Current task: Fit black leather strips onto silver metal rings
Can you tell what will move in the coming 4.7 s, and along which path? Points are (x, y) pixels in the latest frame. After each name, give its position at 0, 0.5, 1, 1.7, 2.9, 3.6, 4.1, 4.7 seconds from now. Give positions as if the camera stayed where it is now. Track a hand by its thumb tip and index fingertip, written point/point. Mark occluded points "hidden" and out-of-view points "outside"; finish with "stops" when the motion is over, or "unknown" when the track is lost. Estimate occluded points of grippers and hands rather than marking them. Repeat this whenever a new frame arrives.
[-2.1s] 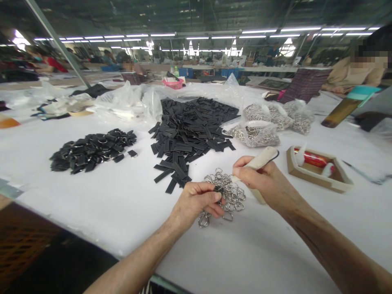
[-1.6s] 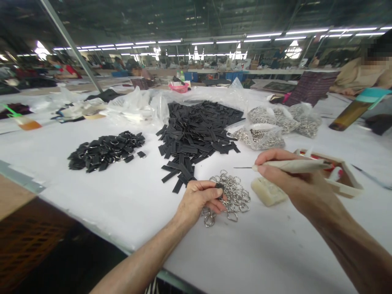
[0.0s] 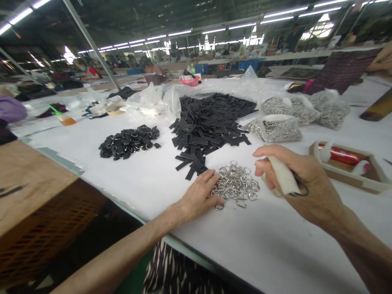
white-handled needle tool: (283, 176) (282, 178) (276, 190) (267, 196) (261, 199) (247, 219) (225, 217) (257, 190)
black leather strip: hidden hidden hidden (195, 176) (232, 182) (202, 181) (199, 178) (224, 197)
silver metal ring: hidden hidden hidden hidden hidden hidden (215, 201) (235, 182)
left hand: (224, 201)/(221, 178) (222, 186)/(222, 174) (209, 185)/(214, 185) (192, 181)/(199, 178) (224, 178)/(221, 169) (207, 180)/(208, 180) (203, 176)/(205, 178) (226, 198)/(230, 198)
right hand: (261, 167)/(254, 162) (264, 170)/(256, 167) (253, 182)/(251, 181) (249, 190)/(247, 190) (247, 191)/(245, 190) (238, 208)/(235, 211) (224, 207)/(218, 210) (242, 188)/(242, 182)

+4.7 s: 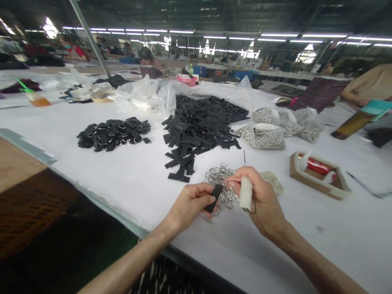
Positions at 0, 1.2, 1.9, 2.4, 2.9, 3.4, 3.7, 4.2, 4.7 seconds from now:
white-handled needle tool: (246, 192) (231, 205) (239, 214) (246, 194) (243, 194) stops
black leather strip: (214, 198) (215, 187) (218, 192) (223, 189) (222, 191) (222, 193) (223, 194) (223, 193) (221, 192)
silver metal ring: (225, 183) (215, 185) (219, 192) (229, 198) (226, 201) hidden hidden hidden hidden
left hand: (216, 198)/(219, 199) (217, 191)/(216, 181) (218, 190)/(215, 188) (225, 193)/(226, 193) (227, 197)/(229, 196) (226, 197)/(230, 198) (226, 199)/(228, 197) (230, 197)/(234, 198) (227, 195)/(230, 200)
right hand: (232, 189)/(232, 183) (228, 202)/(218, 205) (230, 204)/(220, 204) (232, 192)/(235, 187) (231, 194)/(233, 187) (230, 194)/(232, 187) (231, 194)/(235, 189) stops

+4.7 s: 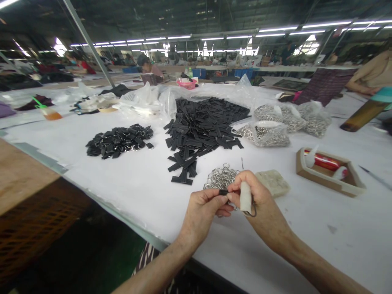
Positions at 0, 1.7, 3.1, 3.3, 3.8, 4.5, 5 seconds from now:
white-handled needle tool: (246, 196) (321, 165) hidden (320, 163) (299, 167) (287, 167) (316, 174)
black leather strip: (223, 193) (227, 172) (237, 184) (239, 186) (241, 188) (242, 193) (236, 187)
silver metal ring: hidden hidden (241, 193) (242, 194) (246, 196) (244, 202) (239, 197)
left hand: (229, 196)/(233, 201) (235, 173)/(231, 177) (242, 187)/(244, 192) (244, 189)/(246, 192) (246, 194)/(249, 196) (247, 198)/(248, 205) (241, 190)/(241, 198)
right hand: (233, 195)/(236, 191) (286, 159)/(282, 170) unknown

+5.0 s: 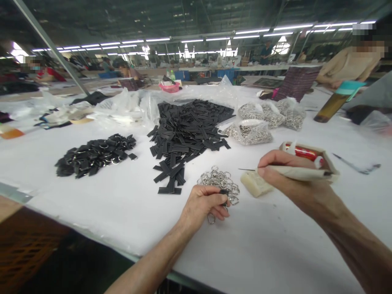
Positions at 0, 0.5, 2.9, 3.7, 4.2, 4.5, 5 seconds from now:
white-handled needle tool: (294, 173) (268, 202) hidden hidden (240, 192) (243, 179) (240, 180)
black leather strip: (224, 193) (187, 187) hidden hidden hidden hidden hidden
black leather strip: hidden hidden (173, 178) (178, 171) (197, 178) (207, 187) (212, 187)
left hand: (229, 195)/(230, 203) (191, 188)/(188, 189) (175, 176)/(170, 171) (179, 168)/(179, 168) (200, 177)/(201, 177) (211, 186)/(214, 188) (213, 190)/(219, 194)
right hand: (262, 171)/(262, 173) (249, 198)/(244, 193) unknown

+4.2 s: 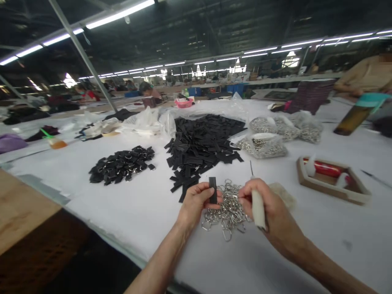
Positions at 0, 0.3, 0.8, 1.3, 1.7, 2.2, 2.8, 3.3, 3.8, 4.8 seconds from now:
white-handled needle tool: (258, 207) (260, 194) (257, 194) (253, 196) (254, 198) (251, 196) (253, 199) (251, 203) (248, 206) (246, 212)
black leather strip: (213, 190) (223, 200) (228, 200) (227, 198) (228, 200) (221, 203) (225, 201) (227, 204) (228, 204) (225, 192)
silver metal ring: (239, 196) (240, 190) (232, 196) (231, 196) (232, 199) (226, 189) (227, 194) (228, 200) (229, 201) (226, 200)
left hand: (216, 190)/(217, 189) (227, 199)/(230, 201) (229, 203)/(235, 208) (225, 201)/(235, 205) (225, 207)/(235, 208) (230, 201)/(233, 202) (229, 200)/(233, 194) (230, 204)/(235, 199) (233, 211)/(239, 204) (228, 194)/(229, 200)
right hand: (243, 202)/(243, 201) (245, 191)/(249, 191) (241, 190)/(246, 191) (239, 190)/(244, 193) (238, 197)/(243, 200) (237, 194)/(242, 192) (236, 194)/(241, 193) (233, 197)/(239, 197) (234, 203)/(239, 204) (233, 204)/(233, 200)

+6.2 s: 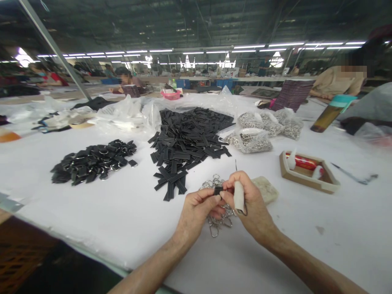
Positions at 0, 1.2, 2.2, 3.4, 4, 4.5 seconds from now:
white-handled needle tool: (239, 196) (237, 199) (253, 194) (284, 173) (294, 176) (276, 181)
black leather strip: (218, 190) (216, 193) (215, 196) (221, 197) (224, 201) (227, 204)
silver metal ring: hidden hidden hidden (225, 206) (229, 210) (232, 211)
left hand: (222, 196)/(226, 198) (223, 197)/(224, 200) (221, 195)/(222, 201) (227, 199)/(223, 201) (229, 204)/(232, 209) (231, 208)/(234, 213)
right hand: (225, 193)/(228, 188) (224, 195)/(227, 194) (234, 190)/(241, 191) (271, 181)/(272, 187) (254, 180)/(257, 189) (246, 188)/(248, 195)

